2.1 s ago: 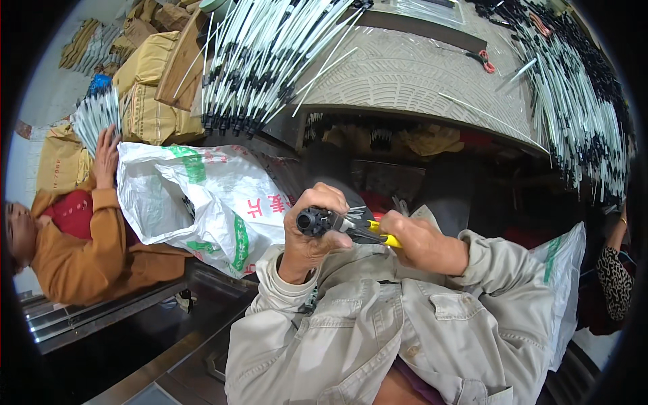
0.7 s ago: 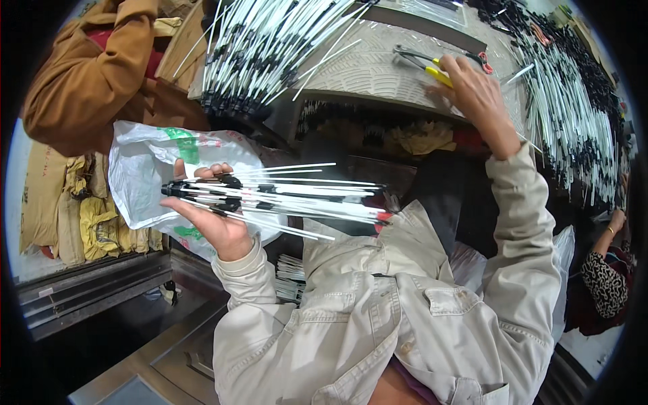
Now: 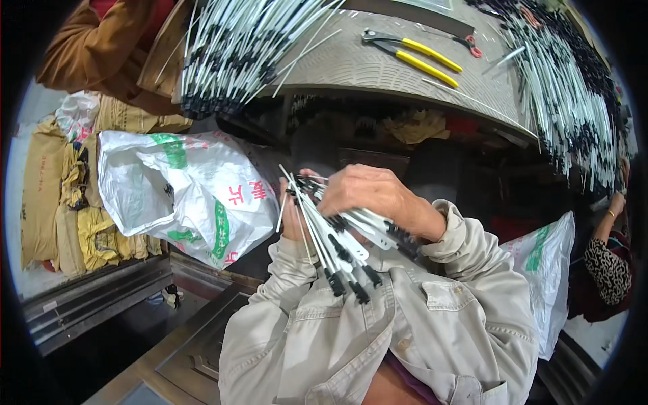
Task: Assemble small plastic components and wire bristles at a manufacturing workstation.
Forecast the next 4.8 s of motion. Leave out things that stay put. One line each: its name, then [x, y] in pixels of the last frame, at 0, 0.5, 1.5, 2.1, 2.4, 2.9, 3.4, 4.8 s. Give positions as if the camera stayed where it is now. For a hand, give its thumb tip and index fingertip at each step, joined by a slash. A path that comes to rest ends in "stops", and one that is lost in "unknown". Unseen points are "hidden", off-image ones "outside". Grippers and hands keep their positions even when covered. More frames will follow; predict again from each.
bundle of white umbrella ribs with black fittings: [339, 228] [347, 211] [353, 221] [349, 228] [344, 230] [346, 241] [344, 262] [352, 247]
left hand: [286, 179]/[303, 175] [317, 210]/[326, 198] [329, 232]/[328, 225] [323, 229]/[325, 228] [322, 234]/[328, 223] [312, 256]/[323, 242] [287, 211]/[284, 213] [335, 227]/[331, 216]
right hand: [344, 232]/[329, 207] [355, 198]/[337, 203] [348, 216]/[348, 214] [341, 225]/[349, 222] [345, 221]/[352, 219] [344, 232]/[344, 228] [358, 275]/[364, 270] [341, 228]/[354, 232]

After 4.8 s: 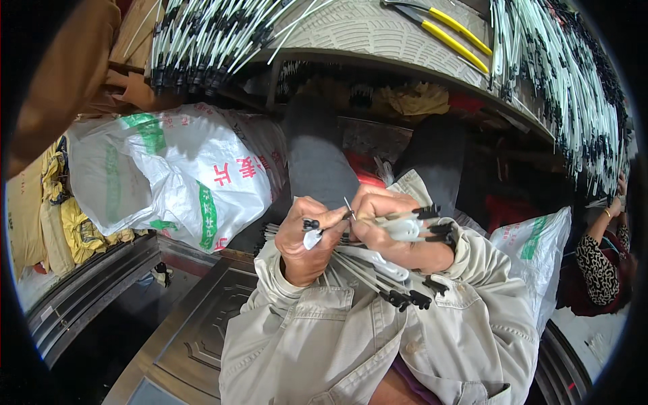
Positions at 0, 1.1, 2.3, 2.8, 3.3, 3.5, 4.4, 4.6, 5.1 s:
bundle of white umbrella ribs with black fittings: [367, 248] [347, 239] [340, 205] [285, 260] [228, 211] [257, 198] [237, 210] [272, 228] [330, 221]
left hand: [343, 221]/[341, 210] [329, 227]/[332, 230] [345, 204]/[333, 182] [275, 191]/[272, 184] [190, 155]/[193, 154] [181, 152]/[185, 154] [222, 218]/[223, 216] [273, 207]/[272, 196] [330, 236]/[341, 213]
right hand: [356, 229]/[370, 232] [357, 269]/[357, 218] [350, 200]/[363, 173] [321, 280]/[333, 204] [375, 340]/[372, 319] [389, 343]/[388, 326] [519, 385]/[546, 359] [454, 314]/[467, 296] [446, 147]/[442, 140]

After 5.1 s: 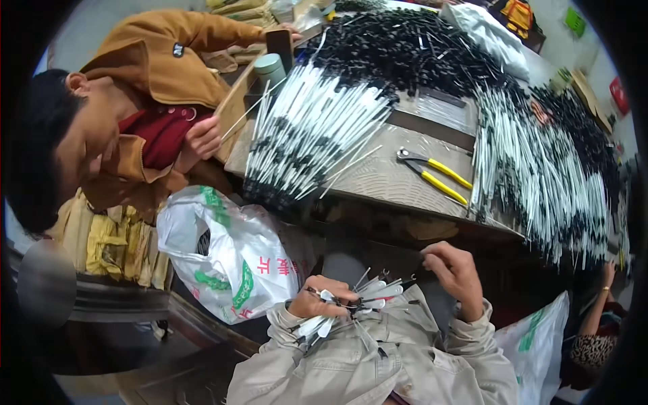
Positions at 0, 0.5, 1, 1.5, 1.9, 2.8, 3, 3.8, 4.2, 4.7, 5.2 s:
bundle of white umbrella ribs with black fittings: [344, 306] [308, 298] [320, 295] [328, 291] [342, 288] [338, 291] [328, 288] [335, 269] [343, 283] [356, 288] [381, 293]
black plastic umbrella hub: hidden hidden hidden hidden hidden hidden hidden hidden outside [349, 231] [376, 276]
left hand: [342, 317]/[353, 301] [326, 296]/[333, 280] [328, 289]/[339, 270] [324, 290]/[335, 267] [333, 294]/[345, 272] [330, 297]/[341, 278] [320, 295]/[330, 280] [329, 279]/[338, 265] [334, 291]/[345, 274] [348, 294]/[359, 277] [373, 294]/[376, 283]
right hand: [429, 258]/[427, 253] [447, 183]/[447, 173] [474, 157]/[477, 156] [492, 161]/[492, 156] [538, 159]/[527, 147] [439, 40]/[435, 34] [431, 44]/[430, 46] [438, 39]/[445, 39] outside [351, 256]/[342, 211] [410, 282]/[384, 281]

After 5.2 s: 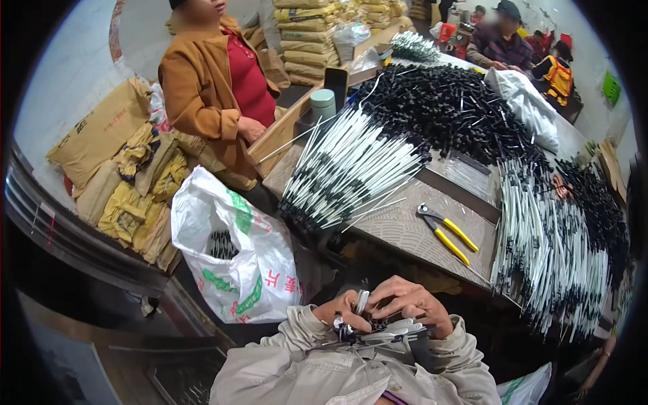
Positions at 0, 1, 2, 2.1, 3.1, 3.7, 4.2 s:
bundle of white umbrella ribs with black fittings: [373, 326] [391, 331] [389, 311] [389, 309] [380, 328] [374, 329] [374, 339]
black plastic umbrella hub: [373, 309] [396, 324] [388, 296] [390, 299] [382, 321] [379, 322] [383, 332]
left hand: [365, 327]/[371, 319] [385, 333]/[398, 319] [384, 306]/[389, 293] [384, 309]/[388, 296] [376, 335]/[371, 322] [373, 335]/[380, 315] [372, 342]/[382, 323]
right hand: [400, 320]/[378, 316] [417, 320]/[412, 308] [400, 300]/[400, 295] [399, 303]/[399, 299] [391, 320]/[391, 317] [394, 343]/[394, 317] [382, 340]/[393, 323]

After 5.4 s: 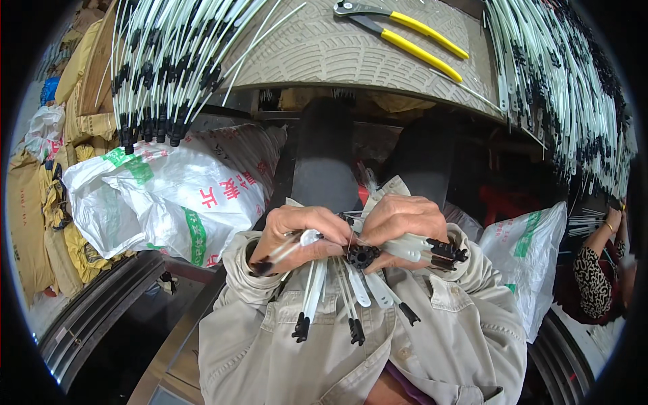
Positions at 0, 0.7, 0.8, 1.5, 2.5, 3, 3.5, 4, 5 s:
bundle of white umbrella ribs with black fittings: [354, 266] [359, 251] [357, 252] [338, 202] [345, 171] [355, 176] [307, 210] [319, 235] [327, 180]
black plastic umbrella hub: [360, 256] [366, 246] [365, 246] [337, 205] [348, 167] [360, 177] [299, 210] [315, 236] [327, 197]
left hand: [340, 252]/[340, 243] [349, 236]/[351, 224] [351, 237]/[350, 226] [322, 226]/[304, 197] [340, 185]/[336, 166] [361, 196]/[350, 169] [318, 235]/[319, 208] [341, 245]/[329, 223] [352, 195]/[350, 182]
right hand: [367, 270]/[368, 241] [376, 266]/[367, 232] [371, 266]/[364, 232] [328, 223]/[353, 194] [375, 191]/[359, 159] [367, 193]/[364, 155] [339, 220]/[335, 220] [332, 241]/[336, 228] [403, 55]/[429, 45]

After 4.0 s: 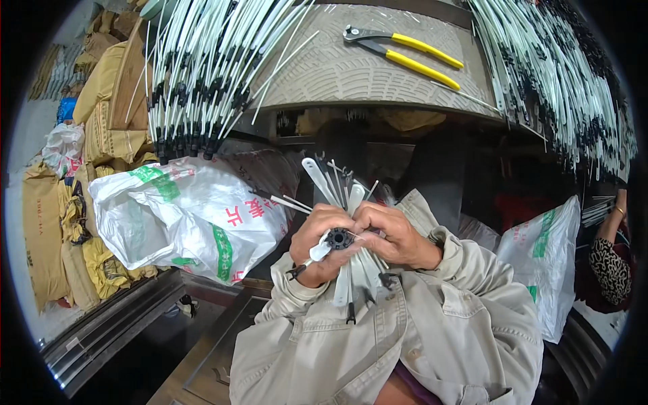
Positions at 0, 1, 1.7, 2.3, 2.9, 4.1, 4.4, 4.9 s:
yellow-handled pliers: [401, 52] [393, 51] [420, 186] [419, 227] [409, 211] [412, 227] [407, 214] [435, 218]
bundle of white umbrella ribs with black fittings: [342, 238] [347, 187] [345, 218] [352, 236] [350, 232] [351, 234] [355, 227] [367, 233]
black plastic umbrella hub: [339, 239] [348, 202] [341, 222] [348, 235] [345, 230] [346, 236] [349, 230] [361, 232]
left hand: [364, 246]/[352, 225] [371, 200]/[368, 187] [373, 246]/[360, 207] [377, 255]/[373, 209] [379, 248]/[371, 205] [377, 265]/[372, 219] [388, 249]/[371, 209] [385, 261]/[384, 223]
right hand: [355, 243]/[358, 232] [405, 68]/[427, 57] [426, 166]/[406, 151] [433, 252]/[436, 226] [433, 213]/[420, 198] [430, 239]/[414, 223] [422, 220]/[425, 207] [449, 244]/[458, 220]

